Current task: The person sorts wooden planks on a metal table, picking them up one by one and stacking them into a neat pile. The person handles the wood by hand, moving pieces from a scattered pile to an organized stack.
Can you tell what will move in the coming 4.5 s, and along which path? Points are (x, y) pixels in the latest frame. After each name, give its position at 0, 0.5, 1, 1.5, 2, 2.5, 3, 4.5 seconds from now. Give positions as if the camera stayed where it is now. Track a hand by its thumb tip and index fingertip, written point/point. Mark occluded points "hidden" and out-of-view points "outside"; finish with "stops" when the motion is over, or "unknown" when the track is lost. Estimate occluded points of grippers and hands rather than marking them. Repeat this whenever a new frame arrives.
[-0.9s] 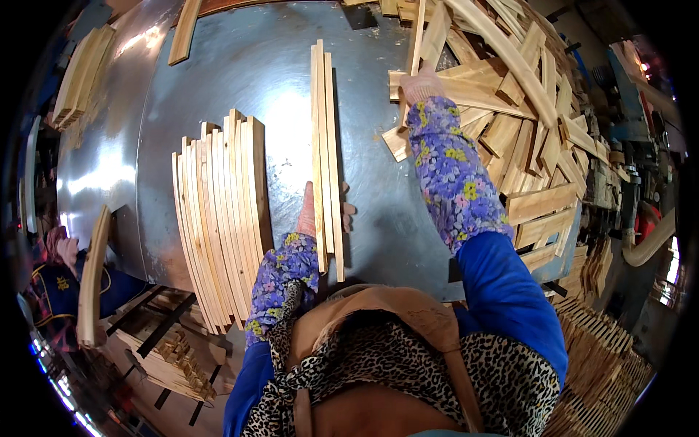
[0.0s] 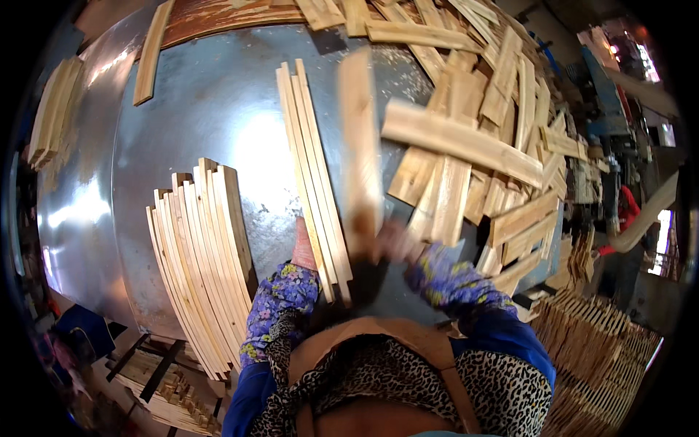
bundle of long wooden planks: (312, 180) (328, 214) (266, 278) (270, 276) (270, 276) (270, 276) (270, 276) hidden
long pale wooden plank: (360, 151) (305, 202) (276, 260) hidden hidden hidden hidden hidden
long pale wooden plank: (461, 142) (429, 153) (281, 273) (285, 273) (285, 273) (285, 273) (285, 273) hidden
long wide wooden plank: hidden hidden (441, 145) (441, 145) (400, 215) (384, 194) (348, 243) (265, 230)
light wooden plank: hidden hidden (509, 228) (510, 186) (458, 221) (447, 197) (370, 243) hidden
light wooden plank with knots: hidden hidden hidden hidden (431, 142) (431, 132) (344, 190) (281, 243)
left hand: (288, 214)/(336, 210) (299, 249)/(316, 234) (323, 331)/(299, 316) (338, 320)/(323, 304) (408, 233)/(402, 228) (407, 220)/(372, 194) (348, 261)/(334, 247) (378, 203)/(362, 179)
right hand: (370, 223)/(367, 204) (413, 148)/(405, 154) (284, 284)/(303, 249) (459, 222)/(481, 193) (439, 225)/(444, 205) (402, 206)/(384, 205) (379, 138)/(417, 126) (380, 207)/(377, 196)

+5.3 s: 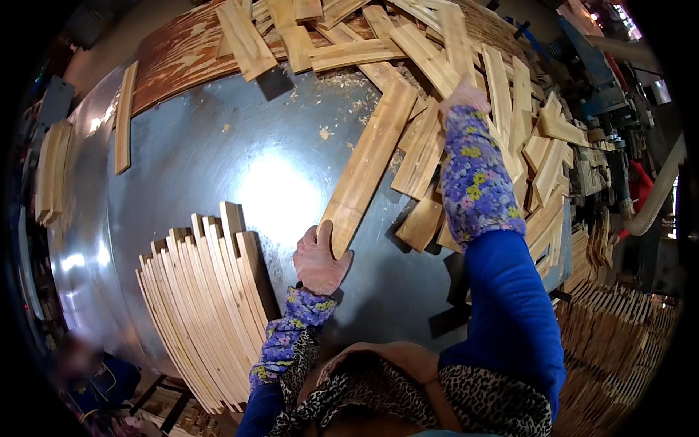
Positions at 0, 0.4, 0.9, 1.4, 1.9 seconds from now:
long tan wooden plank: (369, 164) (345, 225) (260, 300) (257, 272) (257, 272)
long pale wooden plank: (460, 55) (387, 194) (273, 299) (268, 270) (268, 270)
medium wooden plank: hidden (539, 303) (539, 303) (526, 311) (565, 295)
medium tan wooden plank: (543, 215) (543, 215) (543, 215) (543, 215) (534, 237)
left hand: (347, 254)/(325, 223) (348, 313)/(343, 282) (312, 371)/(287, 353) (451, 297)/(458, 275) (511, 256)/(501, 238)
right hand: (444, 101)/(467, 77) (378, 221)/(386, 200) (294, 340)/(298, 314) (491, 307)/(495, 307) (509, 288)/(507, 279)

